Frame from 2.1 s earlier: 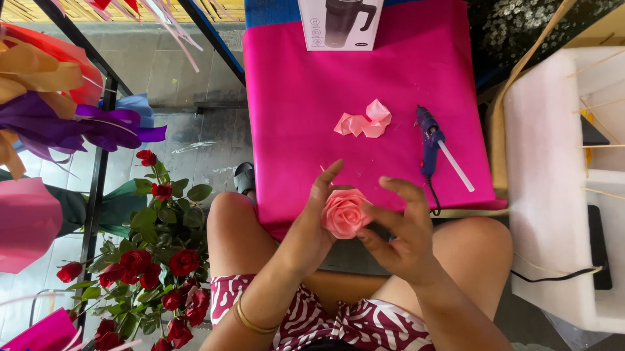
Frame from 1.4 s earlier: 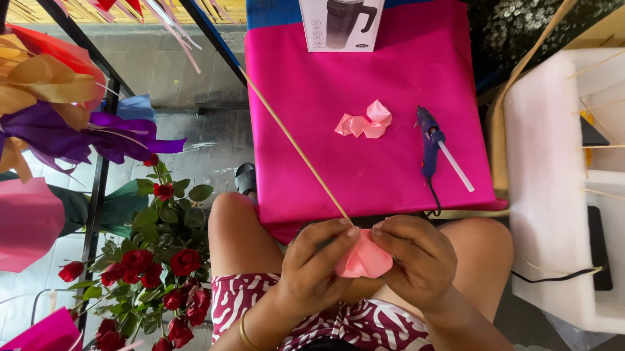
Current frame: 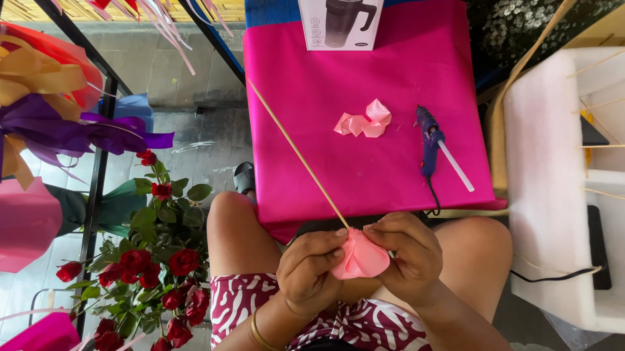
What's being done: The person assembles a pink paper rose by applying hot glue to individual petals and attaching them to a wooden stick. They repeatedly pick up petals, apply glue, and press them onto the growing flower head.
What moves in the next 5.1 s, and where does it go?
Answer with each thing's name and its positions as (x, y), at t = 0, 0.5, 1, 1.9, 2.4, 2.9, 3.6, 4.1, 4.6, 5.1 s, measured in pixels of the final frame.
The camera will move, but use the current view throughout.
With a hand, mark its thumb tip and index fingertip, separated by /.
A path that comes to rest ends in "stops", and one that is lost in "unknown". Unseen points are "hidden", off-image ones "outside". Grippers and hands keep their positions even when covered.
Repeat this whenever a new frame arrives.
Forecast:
pink rose on a wooden stick: (360, 255) (346, 238) (320, 213) (289, 179) (314, 155) stops
blue hot glue gun: (431, 134) (431, 134) (431, 134) (431, 134) (431, 134) (430, 134) (357, 182) (352, 182) (365, 179) (391, 163)
folded pink petal: (373, 130) (373, 130) (373, 130) (359, 154) (338, 170) stops
left hand: (347, 245)/(340, 255) (347, 243)/(349, 193) (255, 184)/(322, 167) (297, 176)/(292, 148) (332, 173)/(308, 133) stops
right hand: (362, 245)/(367, 233) (355, 229)/(360, 234) (377, 137)/(393, 134) (375, 154)/(372, 148) (348, 165)/(346, 154) (420, 141)/(433, 149) (365, 191)/(384, 189) (363, 190)/(383, 187) (378, 187)/(398, 187) (405, 168)/(419, 172)

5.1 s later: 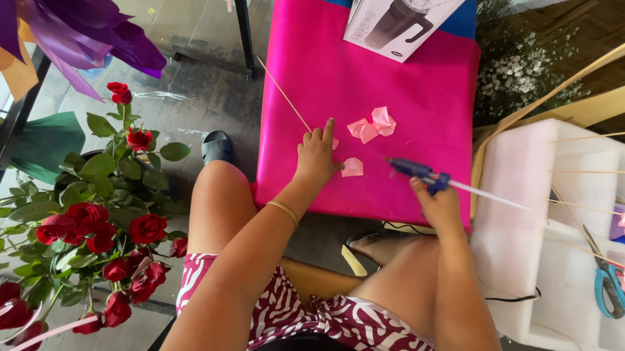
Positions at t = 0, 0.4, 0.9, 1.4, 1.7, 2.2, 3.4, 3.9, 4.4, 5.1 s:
pink rose on a wooden stick: (331, 144) (330, 144) (329, 145) (361, 176) (384, 214) (400, 234) (383, 218) (390, 213) (398, 215) (407, 239)
blue hot glue gun: (422, 175) (437, 153) (443, 155) stops
folded pink petal: (353, 168) (353, 168) (350, 168) (402, 170) (427, 201) (422, 226) (407, 201) (404, 201) hidden hidden
left hand: (341, 168)/(329, 121) (341, 168)/(329, 121) (341, 168)/(329, 121) (361, 180)/(369, 161) (392, 221)/(396, 190) (392, 237)/(392, 178) (390, 217)/(389, 200) (396, 213)/(391, 191) (404, 214)/(402, 198) (384, 228)/(406, 226)
right hand: (414, 181)/(421, 188) (421, 158)/(437, 166) (353, 166)/(354, 159) (406, 169)/(415, 168) (431, 208)/(448, 216) (424, 240)/(442, 242) (425, 213)/(420, 205) (410, 217)/(412, 215) (399, 235)/(410, 205) (410, 226)/(411, 222)

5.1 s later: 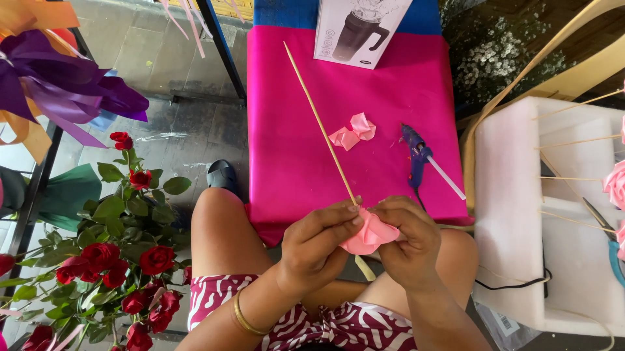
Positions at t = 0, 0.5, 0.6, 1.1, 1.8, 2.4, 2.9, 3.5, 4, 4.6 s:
pink rose on a wooden stick: (368, 233) (357, 217) (355, 215) (318, 198) (313, 190) (313, 159) stops
blue hot glue gun: (417, 150) (417, 150) (417, 150) (417, 150) (417, 150) (417, 150) (415, 148) (372, 181) (361, 183) (369, 181)
folded pink petal: (349, 140) (349, 140) (349, 140) (349, 140) (348, 142) (338, 172) stops
left hand: (342, 226)/(358, 221) (350, 223)/(341, 171) (353, 219)/(343, 165) (279, 166)/(325, 158) (280, 156)/(325, 154) (329, 173)/(309, 139) stops
right hand: (374, 221)/(372, 217) (366, 216)/(373, 221) (363, 217)/(373, 220) (374, 200)/(381, 203) (355, 146)/(356, 141) (345, 170)/(343, 159) (407, 174)/(425, 188) (370, 193)/(380, 195) (358, 195)/(369, 195) (368, 194)/(377, 189)

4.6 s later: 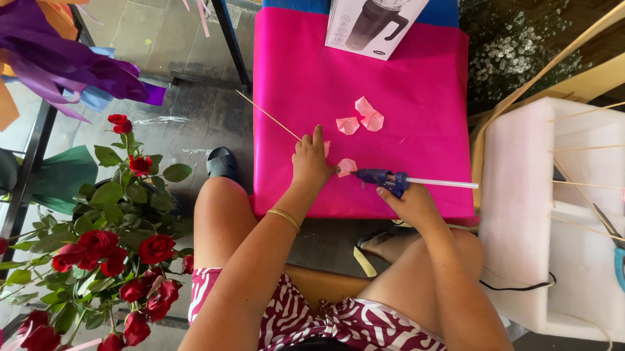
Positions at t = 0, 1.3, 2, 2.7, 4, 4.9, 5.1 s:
pink rose on a wooden stick: (323, 150) (324, 151) (355, 207) (366, 249) (361, 218) (374, 243) (374, 243)
blue hot glue gun: (385, 180) (437, 146) stops
folded pink petal: (347, 168) (347, 168) (411, 190) (398, 238) (378, 200) hidden hidden
left hand: (338, 172)/(317, 128) (339, 173)/(318, 129) (357, 212)/(354, 169) (365, 246)/(362, 212) (362, 213)/(364, 201) (344, 236)/(370, 225) (348, 236)/(370, 227)
right hand: (378, 192)/(387, 187) (357, 172)/(357, 152) (420, 197)/(437, 203) (402, 253)/(418, 254) (388, 216)/(385, 211) (391, 230)/(382, 221) (387, 229)/(382, 225)

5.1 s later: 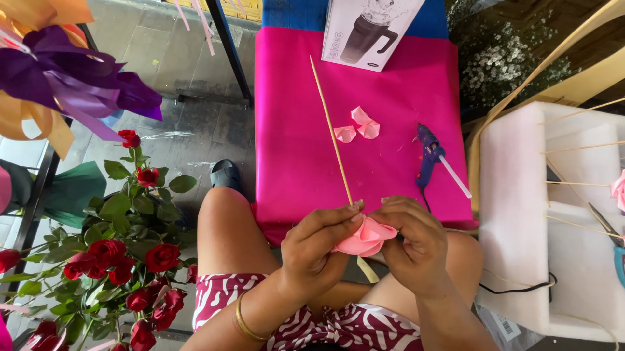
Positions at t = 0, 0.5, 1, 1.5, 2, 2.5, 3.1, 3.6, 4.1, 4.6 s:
pink rose on a wooden stick: (364, 236) (350, 218) (329, 201) (317, 191) (310, 178) (317, 156) stops
blue hot glue gun: (430, 150) (430, 150) (430, 150) (430, 150) (430, 150) (430, 150) (428, 146) (419, 159) (372, 186) (373, 186)
folded pink petal: (345, 134) (345, 134) (345, 134) (342, 132) (361, 154) (346, 172) stops
left hand: (340, 230)/(359, 219) (350, 208)/(361, 170) (296, 167)/(339, 162) (271, 159)/(328, 156) (311, 172)/(316, 148) (333, 169)/(317, 141) (336, 175)/(315, 140) stops
right hand: (377, 223)/(372, 219) (358, 217)/(374, 220) (424, 290)/(356, 249) (340, 149)/(340, 138) (365, 159)/(368, 152) (351, 177)/(348, 155) (423, 178)/(433, 185) (408, 167)/(408, 175) (369, 199)/(377, 199) (370, 199)/(377, 195)

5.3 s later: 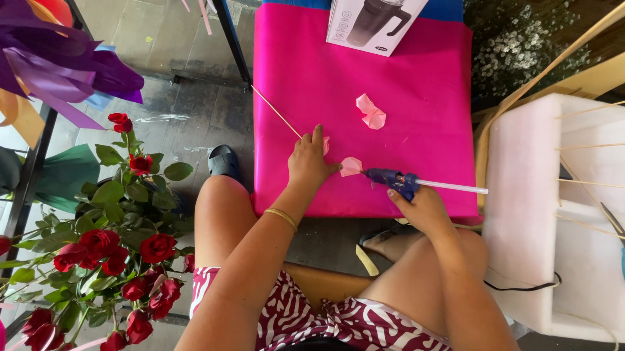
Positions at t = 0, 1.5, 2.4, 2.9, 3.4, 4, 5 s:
pink rose on a wooden stick: (322, 146) (322, 166) outside outside (386, 324) (394, 338) outside
blue hot glue gun: (394, 180) (450, 145) stops
folded pink petal: (351, 167) (370, 162) outside outside (433, 326) (424, 324) hidden
left hand: (341, 169)/(318, 129) (321, 167)/(321, 150) outside/(404, 329) outside/(417, 338) (389, 323)/(391, 327) (396, 329)/(395, 313) outside
right hand: (391, 194)/(397, 188) (375, 172)/(377, 165) outside outside outside/(454, 317) (447, 349)/(434, 332) outside/(421, 341)

